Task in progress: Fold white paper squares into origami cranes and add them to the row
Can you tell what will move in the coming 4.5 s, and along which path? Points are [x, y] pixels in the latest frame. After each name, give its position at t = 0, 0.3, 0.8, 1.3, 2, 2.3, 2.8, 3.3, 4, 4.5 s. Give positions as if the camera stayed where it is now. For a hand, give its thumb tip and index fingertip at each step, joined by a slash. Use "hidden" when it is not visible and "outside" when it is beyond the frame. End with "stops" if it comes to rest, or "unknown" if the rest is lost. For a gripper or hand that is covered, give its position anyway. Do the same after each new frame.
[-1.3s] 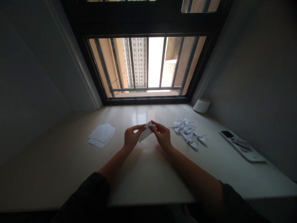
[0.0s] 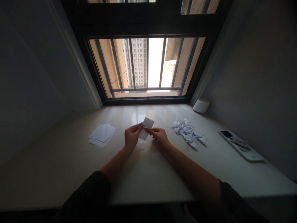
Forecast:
white origami paper piece: [147, 128] [145, 127] [148, 125] [149, 128] [147, 128] [145, 129] [147, 121] [144, 125] [144, 125] [147, 121]
left hand: [144, 126]/[142, 123] [143, 126]/[141, 123] [148, 129]/[144, 125] [149, 132]/[148, 131] [146, 131]/[144, 128] [143, 131]/[142, 129] [146, 128]/[146, 127] [136, 121]/[136, 122] [134, 122]/[135, 125] [138, 123]/[139, 127]
right hand: [147, 129]/[148, 133] [147, 130]/[147, 133] [150, 127]/[150, 130] [153, 124]/[153, 127] [160, 121]/[156, 125] [150, 130]/[150, 131] [149, 129]/[148, 130] [145, 134]/[144, 133] [145, 133]/[145, 134] [154, 124]/[155, 121]

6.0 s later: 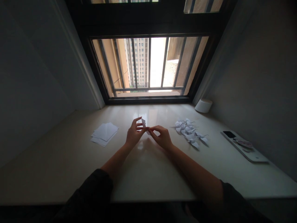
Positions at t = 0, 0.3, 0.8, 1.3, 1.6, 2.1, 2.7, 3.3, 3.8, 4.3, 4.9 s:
white origami paper piece: [144, 125] [146, 126] [153, 127] [154, 127] [145, 120] [147, 124] [148, 126] [147, 125] [148, 125] [148, 125] [155, 123]
left hand: [148, 129]/[142, 118] [149, 129]/[143, 118] [153, 135]/[151, 123] [146, 126]/[145, 125] [138, 120]/[139, 123] [140, 122]/[140, 125] [141, 122]/[141, 124] [142, 124]/[142, 124] [145, 126]/[144, 125] [148, 129]/[147, 129] [146, 127]/[146, 123]
right hand: [149, 131]/[147, 130] [150, 129]/[150, 130] [159, 122]/[157, 123] [156, 125]/[156, 120] [158, 121]/[152, 129] [155, 124]/[155, 130] [155, 125]/[154, 130] [152, 125]/[152, 130] [150, 128]/[150, 128] [152, 127]/[150, 126] [155, 125]/[153, 124]

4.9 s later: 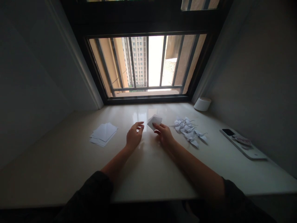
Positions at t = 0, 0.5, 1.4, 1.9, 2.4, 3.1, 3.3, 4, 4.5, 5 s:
white origami paper piece: [154, 123] [151, 125] [148, 125] [148, 127] [145, 126] [149, 128] stops
left hand: [145, 126]/[145, 123] [147, 127]/[147, 125] [145, 126]/[145, 122] [146, 126]/[146, 123] [141, 123]/[142, 121] [147, 126]/[146, 122] [147, 127]/[147, 123] [150, 132]/[149, 129] stops
right hand: [154, 125]/[153, 124] [148, 129]/[148, 129] [148, 130]/[148, 123] [149, 129]/[148, 127] [150, 127]/[151, 128] [154, 125]/[151, 120] [154, 125]/[151, 120] [153, 125]/[150, 123] [150, 128]/[150, 130] [151, 129]/[153, 131]

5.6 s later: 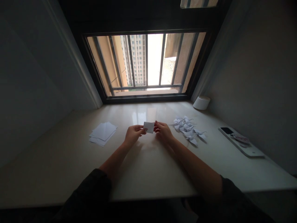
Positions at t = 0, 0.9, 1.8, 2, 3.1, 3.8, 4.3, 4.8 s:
white origami paper piece: [148, 127] [149, 127] [146, 122] [146, 122] [145, 122] [147, 123] stops
left hand: [148, 129]/[146, 128] [150, 131]/[150, 133] [147, 127]/[148, 127] [147, 127]/[148, 127] [146, 126]/[146, 127] [142, 122]/[142, 125] [143, 124]/[143, 123] [142, 123]/[143, 128]
right hand: [155, 121]/[152, 127] [151, 125]/[152, 129] [149, 127]/[149, 129] [150, 126]/[149, 129] [151, 123]/[150, 127] [146, 130]/[148, 132] [147, 129]/[148, 131] [145, 131]/[146, 133]

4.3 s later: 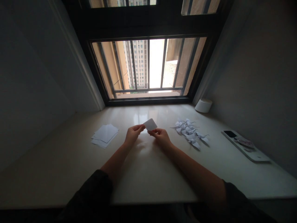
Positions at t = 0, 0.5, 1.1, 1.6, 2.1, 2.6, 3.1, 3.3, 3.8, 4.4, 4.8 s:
left hand: [146, 126]/[146, 125] [145, 126]/[145, 131] [143, 125]/[144, 128] [145, 126]/[146, 128] [147, 128]/[143, 120] [149, 130]/[148, 125] [149, 131]/[148, 125] [149, 131]/[148, 125] [149, 131]/[148, 125] [145, 128]/[146, 127] [148, 129]/[147, 126]
right hand: [149, 131]/[150, 134] [147, 133]/[148, 136] [149, 130]/[149, 131] [150, 131]/[148, 128] [150, 131]/[149, 126] stops

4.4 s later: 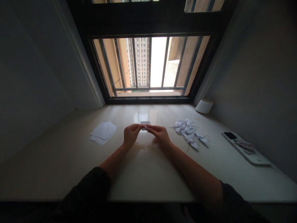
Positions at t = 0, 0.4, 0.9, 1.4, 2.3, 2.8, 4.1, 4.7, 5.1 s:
right hand: [148, 130]/[147, 125] [150, 129]/[148, 125] [150, 128]/[149, 125] [150, 128]/[150, 125] [151, 127]/[151, 124] stops

